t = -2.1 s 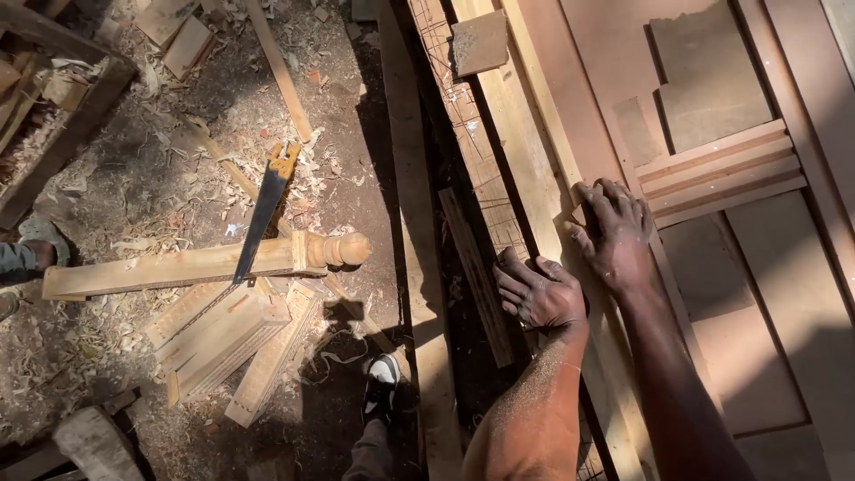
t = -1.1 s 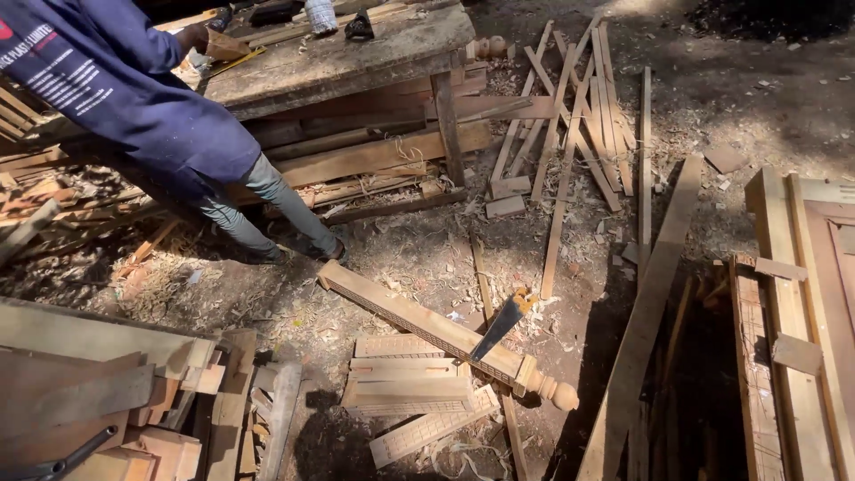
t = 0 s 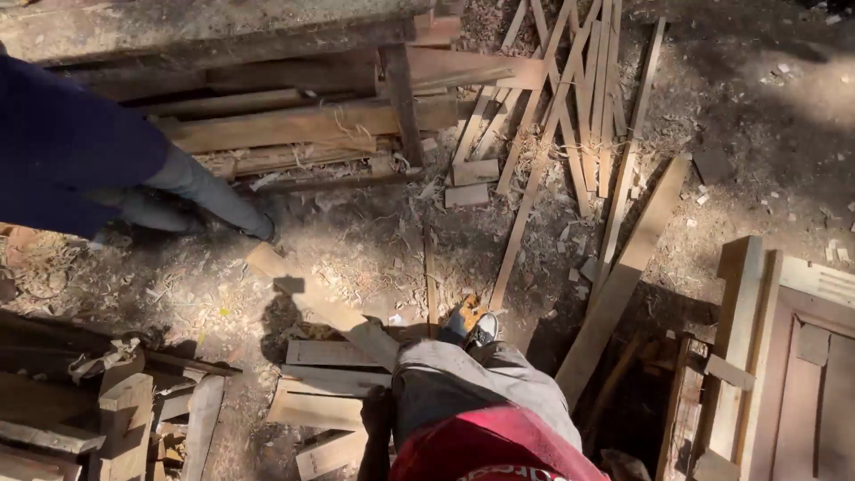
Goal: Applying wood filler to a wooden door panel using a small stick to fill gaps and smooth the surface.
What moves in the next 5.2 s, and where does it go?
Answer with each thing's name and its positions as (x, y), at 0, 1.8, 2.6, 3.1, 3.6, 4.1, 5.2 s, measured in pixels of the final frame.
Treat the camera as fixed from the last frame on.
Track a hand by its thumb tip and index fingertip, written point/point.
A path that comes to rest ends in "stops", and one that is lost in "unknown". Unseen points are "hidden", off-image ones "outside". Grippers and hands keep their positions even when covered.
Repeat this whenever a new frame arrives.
white plastic jar of filler: hidden outside (727, 75) outside outside outside outside
flat wooden spreading stick: hidden outside (690, 139) (746, 242) (814, 380) outside outside
left hand: (388, 388)/(391, 396) outside (623, 151)/(700, 113) (729, 216)/(809, 204) outside outside outside
right hand: (600, 448)/(600, 447) outside (687, 135)/(695, 133) (740, 236)/(745, 244) (816, 368)/(812, 380) outside outside

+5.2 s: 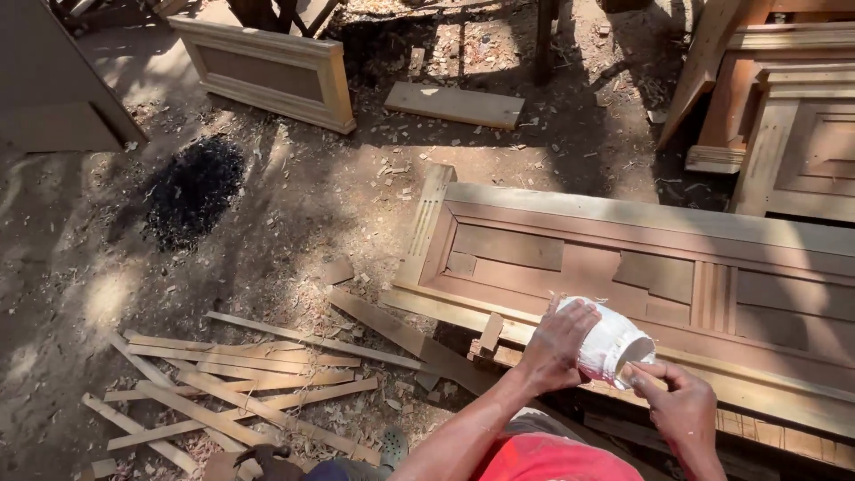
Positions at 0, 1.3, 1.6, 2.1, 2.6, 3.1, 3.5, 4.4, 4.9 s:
white plastic jar of filler: (608, 345) (555, 316) (613, 315) (691, 339) (853, 334) outside outside stops
flat wooden spreading stick: (639, 367) (585, 350) (653, 361) (729, 384) outside outside outside outside outside
small brown hardboard piece: (771, 329) (771, 329) (771, 329) (771, 329) (771, 329) (771, 329) (773, 324) (763, 325) (791, 348)
left hand: (575, 362)/(595, 315) (556, 346)/(536, 287) (618, 347)/(595, 284) (689, 374)/(676, 305) outside/(849, 306) outside (790, 334)/(805, 318) (789, 330)/(753, 309) (786, 358)/(786, 355)
right hand: (627, 370)/(632, 370) (606, 371)/(611, 371) (685, 384)/(687, 376) (762, 407)/(761, 403) outside outside outside outside outside

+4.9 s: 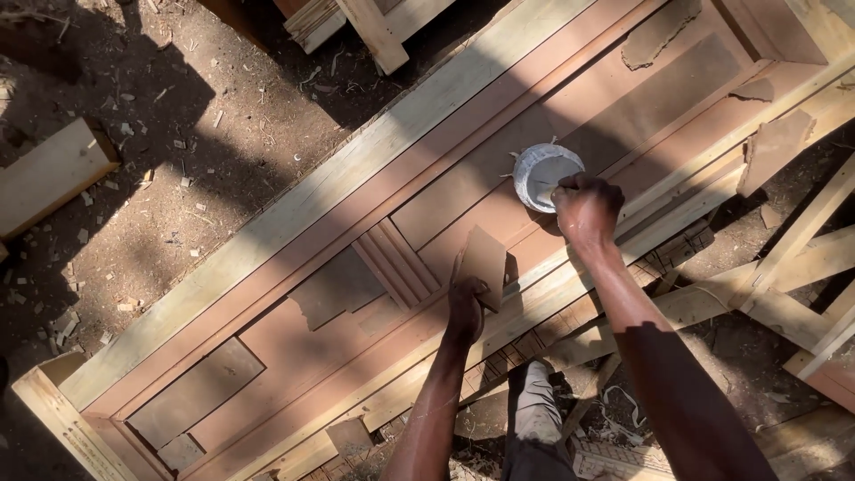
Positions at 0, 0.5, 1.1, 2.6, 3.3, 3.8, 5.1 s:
flat wooden spreading stick: (554, 190) (573, 255) outside outside outside outside outside
small brown hardboard piece: (482, 266) (481, 269) outside outside outside outside outside
left hand: (483, 289)/(485, 274) (466, 291)/(472, 275) outside/(264, 452) outside outside outside outside
right hand: (563, 191)/(557, 187) (593, 277)/(606, 271) outside outside outside outside outside

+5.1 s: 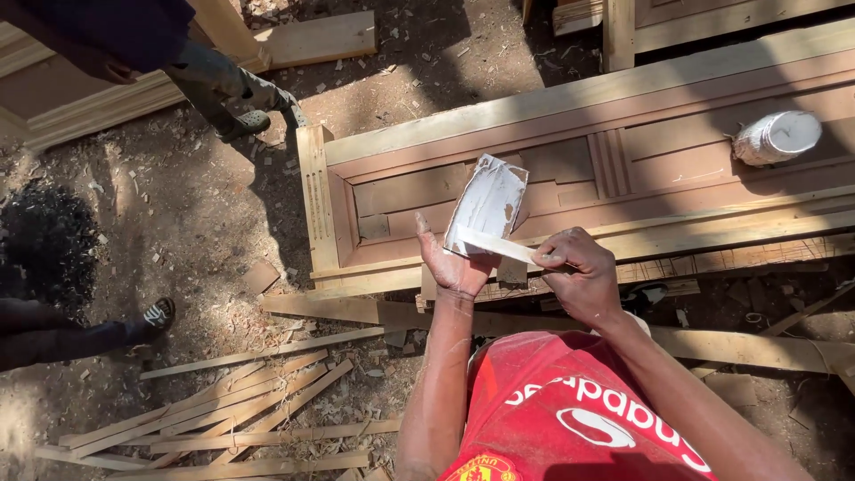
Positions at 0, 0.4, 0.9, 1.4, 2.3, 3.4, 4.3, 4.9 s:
white plastic jar of filler: (776, 138) (776, 138) (776, 138) (776, 138) (776, 138) (776, 138) outside outside
flat wooden spreading stick: (501, 246) (548, 228) (706, 225) outside outside outside outside outside
small brown hardboard piece: (486, 207) (511, 211) (605, 194) (715, 134) (704, 144) (741, 122) stops
long brown hardboard strip: (684, 134) (684, 134) (684, 134) (684, 134) (684, 134) (712, 104) (722, 115) (722, 115)
left hand: (417, 213)/(478, 186) (457, 213)/(493, 197) (567, 208)/(580, 189) (690, 160)/(685, 134) (662, 168)/(671, 154) (707, 111)/(736, 82) outside outside
right hand: (539, 260)/(542, 266) (565, 252)/(575, 244) (699, 252)/(713, 255) outside outside outside outside outside

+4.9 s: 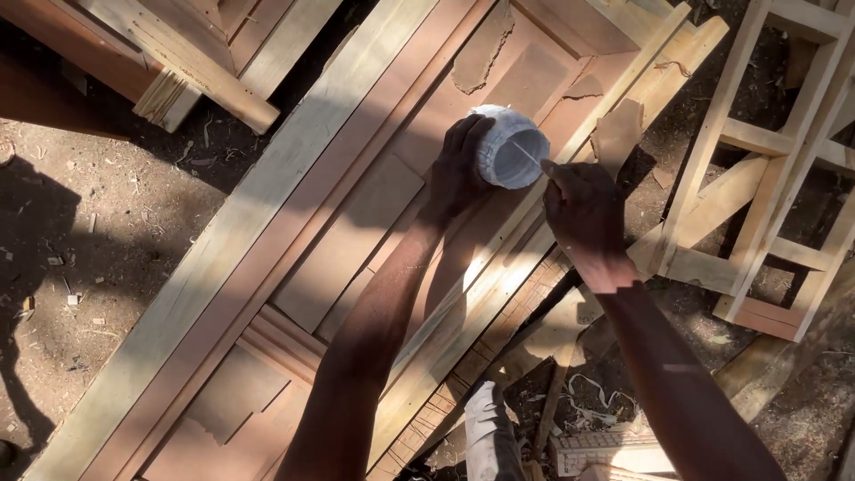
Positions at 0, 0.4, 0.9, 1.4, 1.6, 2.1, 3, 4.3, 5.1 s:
white plastic jar of filler: (508, 147) (506, 140) (483, 123) stops
flat wooden spreading stick: (532, 158) (516, 159) (521, 151) (521, 157) (523, 154) (519, 162) (420, 214) (429, 219) (495, 108)
long brown hardboard strip: (349, 240) (349, 240) (347, 235) (350, 215) (350, 224) (350, 203) (386, 249) (391, 252) (373, 241)
left hand: (512, 176)/(490, 122) (506, 158)/(486, 119) (426, 211)/(381, 150) (401, 216)/(395, 149) (409, 191)/(390, 137) (284, 263)/(236, 248) (284, 318)/(325, 288) (318, 320)/(337, 301) (495, 151)/(460, 88)
right hand: (555, 173)/(543, 168) (512, 162)/(505, 161) (538, 176)/(548, 164) (537, 187)/(549, 181) (539, 182)/(549, 178) (532, 191)/(538, 180) (451, 225)/(443, 237) (442, 230)/(450, 233) (513, 105)/(524, 116)

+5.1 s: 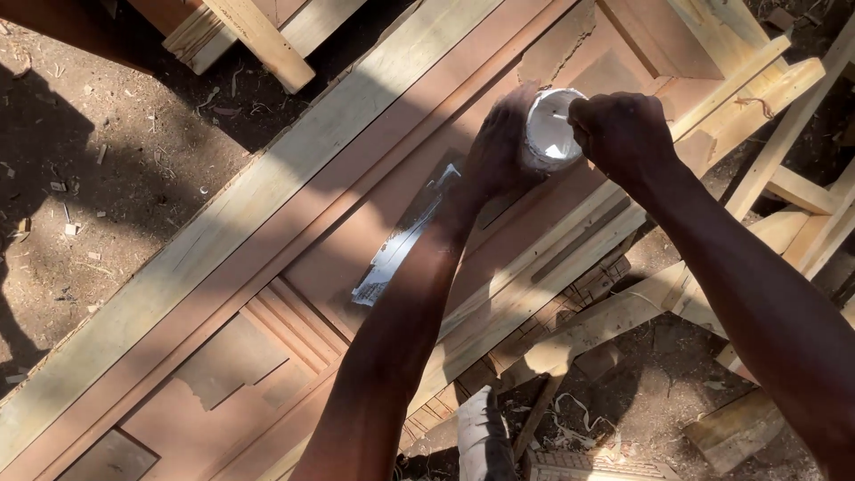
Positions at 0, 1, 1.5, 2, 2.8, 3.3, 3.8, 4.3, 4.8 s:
flat wooden spreading stick: (565, 118) (578, 175) (463, 235) (453, 224) (436, 224) (402, 262) (454, 208) (479, 164) (462, 204)
long brown hardboard strip: (405, 234) (405, 234) (427, 241) (423, 239) (400, 243) (387, 246) (385, 238) (400, 237) (397, 236)
left hand: (555, 164)/(537, 89) (519, 197)/(443, 109) (358, 308)/(345, 315) (346, 315)/(353, 323) (290, 281)/(316, 286) (272, 275)/(302, 294) (261, 282)/(300, 285) (282, 278)/(307, 291) (280, 279)/(303, 307)
right hand: (586, 118)/(597, 132) (607, 207)/(610, 208) (484, 255)/(491, 254) (473, 240)/(478, 226) (463, 249)/(459, 245) (437, 293)/(427, 276) (473, 239)/(474, 236) (493, 195)/(495, 189) (480, 237)/(480, 232)

